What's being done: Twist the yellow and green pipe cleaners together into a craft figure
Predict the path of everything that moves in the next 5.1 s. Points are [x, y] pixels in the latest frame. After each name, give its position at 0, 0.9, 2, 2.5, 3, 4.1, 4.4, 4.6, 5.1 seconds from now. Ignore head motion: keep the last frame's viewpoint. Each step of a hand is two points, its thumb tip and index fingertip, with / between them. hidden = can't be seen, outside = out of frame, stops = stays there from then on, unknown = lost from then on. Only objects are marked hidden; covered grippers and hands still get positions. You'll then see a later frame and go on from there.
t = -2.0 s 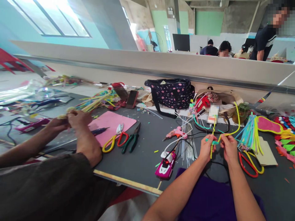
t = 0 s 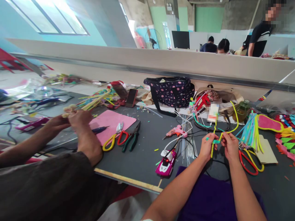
yellow and green pipe cleaner figure: [217, 140] [217, 140] [217, 141] [216, 140] [221, 138] [217, 134] stops
left hand: [215, 134]/[217, 138] [214, 133]/[217, 138] [215, 134]/[217, 139] [214, 133]/[216, 138] [218, 136]/[217, 139] [213, 134]/[215, 134] [213, 133]/[213, 135] stops

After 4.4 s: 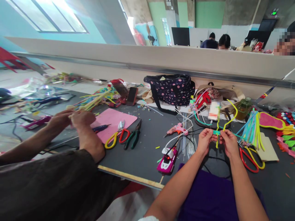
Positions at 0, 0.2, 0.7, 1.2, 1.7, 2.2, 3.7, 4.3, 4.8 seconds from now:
yellow and green pipe cleaner figure: [218, 131] [218, 131] [218, 130] [218, 130] [218, 130] [216, 130] [223, 136] [218, 136] [218, 138]
left hand: [214, 131]/[213, 133] [213, 131]/[213, 133] [212, 130]/[213, 131] [212, 130]/[212, 132] [215, 131]/[216, 133] [217, 134]/[216, 135] [224, 140]/[220, 141] [225, 140]/[224, 138] [220, 135]/[223, 137]
right hand: [221, 132]/[221, 133] [221, 131]/[221, 133] [223, 131]/[221, 130] [222, 131]/[222, 132] [222, 131]/[221, 131] [220, 132]/[219, 132] [228, 129]/[229, 131] [225, 130]/[226, 133] [225, 130]/[226, 134]

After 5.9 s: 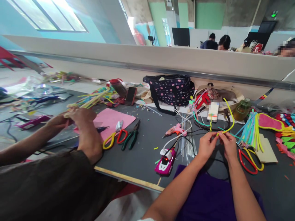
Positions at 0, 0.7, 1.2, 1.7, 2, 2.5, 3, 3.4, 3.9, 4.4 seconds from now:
yellow and green pipe cleaner figure: [214, 134] [214, 133] [216, 135] [217, 135] [218, 136] [217, 136] [216, 135] [215, 134] [217, 135] [220, 132]
left hand: [218, 137]/[219, 135] [219, 136]/[217, 138] [220, 137]/[219, 140] [220, 138]/[219, 141] [221, 139]/[220, 142] [221, 139]/[220, 142] [218, 136]/[217, 139] [217, 135]/[216, 138] [220, 138]/[219, 140] [221, 141]/[221, 144]
right hand: [220, 133]/[218, 133] [219, 133]/[219, 135] [220, 134]/[219, 136] [229, 132]/[228, 133] [235, 131]/[236, 131] [234, 130]/[236, 129] [232, 131]/[232, 130] [230, 133]/[230, 131] [228, 133]/[227, 129] [227, 136]/[236, 121]

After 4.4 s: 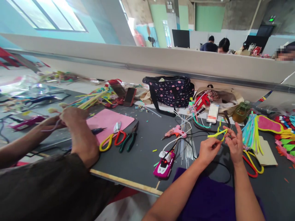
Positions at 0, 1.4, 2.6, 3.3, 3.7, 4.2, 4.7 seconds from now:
yellow and green pipe cleaner figure: [220, 134] [224, 144] [220, 140] stops
left hand: [221, 143]/[221, 146] [227, 152]/[226, 145] [220, 139]/[221, 140] [221, 141]/[222, 143] [220, 142]/[220, 143] [222, 143]/[221, 142] [223, 144]/[221, 144]
right hand: [228, 138]/[236, 124] [241, 133]/[242, 132] [227, 134]/[229, 129] [241, 133]/[244, 127] [248, 134]/[249, 132] [240, 132]/[240, 130] [238, 133]/[240, 125]

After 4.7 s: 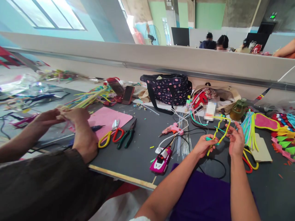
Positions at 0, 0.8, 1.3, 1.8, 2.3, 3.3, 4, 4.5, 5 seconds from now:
yellow and green pipe cleaner figure: [217, 138] [216, 137] [213, 135] [214, 134] [215, 134] [214, 133] [213, 133] [211, 134] [213, 135]
left hand: [218, 141]/[217, 141] [217, 143]/[219, 139] [214, 138]/[215, 135] [214, 137]/[215, 136] [211, 133]/[212, 135] [213, 135]/[213, 136] [212, 135]/[212, 136] [214, 137]/[213, 136] [216, 138]/[215, 139]
right hand: [233, 130]/[235, 123] [228, 129]/[232, 124] [228, 129]/[229, 126] [218, 132]/[218, 134] [220, 131]/[220, 133] [219, 132]/[218, 132] [217, 133]/[216, 133] [219, 131]/[218, 131] [221, 131]/[222, 130]

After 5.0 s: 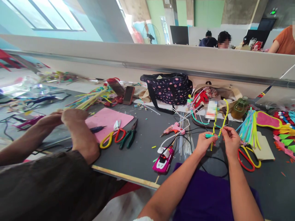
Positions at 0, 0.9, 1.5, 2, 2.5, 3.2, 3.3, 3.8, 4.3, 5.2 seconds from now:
yellow and green pipe cleaner figure: [215, 134] [213, 137] [211, 138] [212, 136] [213, 133] [212, 130] [211, 129] [213, 130] [222, 143] [224, 146]
left hand: [218, 137]/[217, 138] [210, 130]/[212, 131] [211, 132]/[210, 131] [199, 126]/[194, 124] [208, 129]/[202, 123] [211, 131]/[211, 134] [210, 130]/[210, 133] [204, 129]/[207, 132] [192, 145]/[191, 143] [196, 148]/[197, 148]
right hand: [223, 130]/[223, 128] [218, 131]/[220, 130] [217, 132]/[218, 132] [218, 131]/[219, 131] [221, 130]/[221, 131] [218, 130]/[219, 131] [215, 132]/[216, 131] [215, 133]/[217, 134] [223, 148]/[225, 148] [225, 151]/[228, 151]

